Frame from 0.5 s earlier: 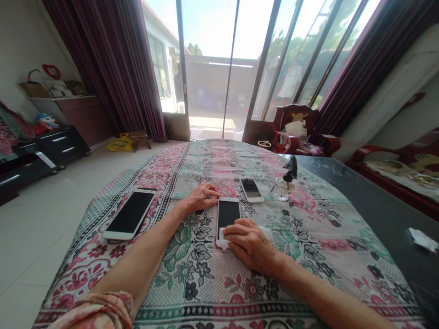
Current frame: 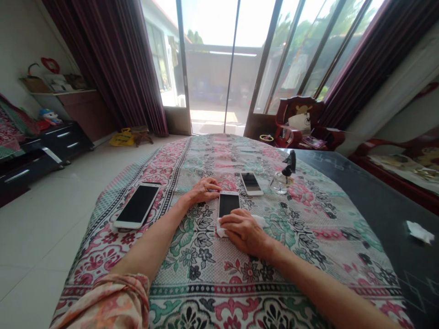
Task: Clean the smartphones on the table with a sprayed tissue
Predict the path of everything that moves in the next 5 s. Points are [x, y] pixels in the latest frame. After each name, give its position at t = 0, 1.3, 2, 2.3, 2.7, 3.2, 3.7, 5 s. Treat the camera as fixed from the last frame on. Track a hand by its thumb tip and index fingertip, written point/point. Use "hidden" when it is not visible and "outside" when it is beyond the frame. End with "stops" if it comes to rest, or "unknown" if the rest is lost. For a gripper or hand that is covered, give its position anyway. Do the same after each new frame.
white tissue: [224, 228] [238, 228] [228, 209] [226, 201] [230, 227] [225, 201] [228, 219] [224, 200]
right hand: [225, 231]/[221, 232] [244, 232]/[236, 231] [229, 209]/[224, 212] [228, 202]/[224, 205] [236, 232]/[229, 235] [227, 204]/[222, 206] [232, 221]/[226, 226] [226, 200]/[222, 203]

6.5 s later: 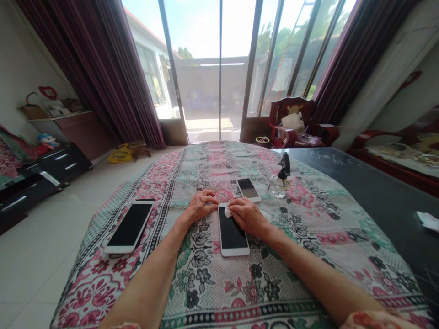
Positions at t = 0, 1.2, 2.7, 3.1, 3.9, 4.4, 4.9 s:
white tissue: [228, 211] [233, 211] [228, 213] [228, 248] [223, 228] [223, 217] [225, 240]
right hand: [231, 211]/[227, 214] [236, 210]/[231, 212] [231, 214]/[227, 218] [236, 249]/[234, 254] [226, 228]/[222, 233] [226, 215]/[222, 220] [229, 240]/[224, 246]

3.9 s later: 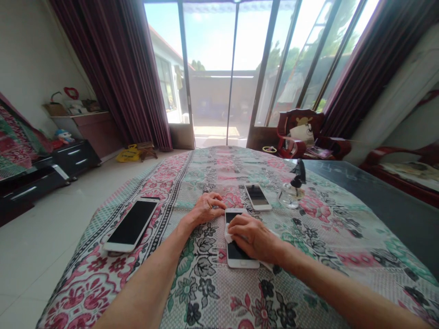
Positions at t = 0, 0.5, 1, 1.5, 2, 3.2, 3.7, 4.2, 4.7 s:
white tissue: [230, 235] [230, 223] [232, 248] [229, 215] [233, 260] [224, 241] [230, 215] [234, 219] [245, 218]
right hand: [233, 235]/[229, 240] [234, 222]/[229, 226] [237, 249]/[230, 255] [232, 215]/[228, 218] [238, 258]/[231, 264] [227, 241]/[225, 247] [233, 215]/[230, 218] [238, 218]/[234, 221] [249, 218]/[245, 220]

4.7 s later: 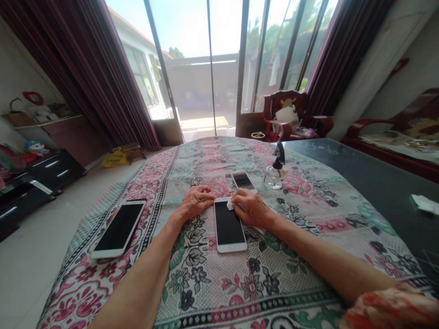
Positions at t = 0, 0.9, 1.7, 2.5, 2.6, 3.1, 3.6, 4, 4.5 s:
white tissue: [231, 205] [235, 228] [232, 205] [233, 221] [230, 211] [231, 244] [224, 209] [227, 239] [220, 210]
right hand: [235, 204]/[232, 207] [241, 229]/[236, 235] [237, 206]/[232, 209] [237, 222]/[232, 226] [234, 212]/[231, 216] [239, 249]/[238, 254] [227, 210]/[223, 213] [234, 241]/[234, 247] [223, 211]/[219, 214]

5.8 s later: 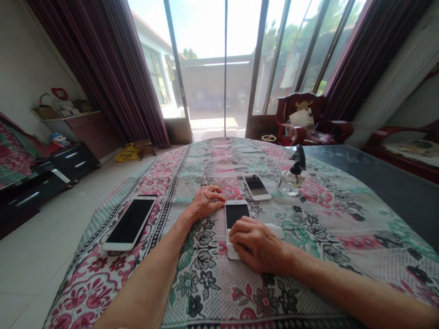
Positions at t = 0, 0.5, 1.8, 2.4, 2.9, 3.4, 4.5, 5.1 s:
white tissue: [233, 243] [227, 210] [229, 226] [229, 246] [256, 247] [226, 250] [245, 229] [227, 226]
right hand: [237, 244]/[233, 250] [230, 210]/[228, 216] [233, 226]/[231, 232] [233, 243]/[230, 250] [262, 251]/[256, 257] [232, 251]/[228, 257] [250, 230]/[251, 237] [230, 224]/[227, 230]

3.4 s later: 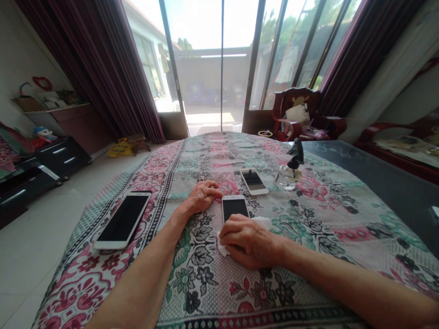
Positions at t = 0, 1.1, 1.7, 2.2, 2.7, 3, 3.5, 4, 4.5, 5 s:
white tissue: [224, 245] [243, 224] [225, 221] [241, 212] [232, 209] [246, 207] [228, 204] [232, 203] [236, 201] [226, 204]
right hand: [230, 246]/[226, 253] [248, 224]/[249, 232] [227, 219]/[225, 225] [244, 212]/[242, 218] [235, 210]/[232, 215] [250, 208]/[244, 211] [231, 203]/[228, 208] [236, 203]/[232, 207] [240, 200]/[235, 204] [228, 203]/[225, 208]

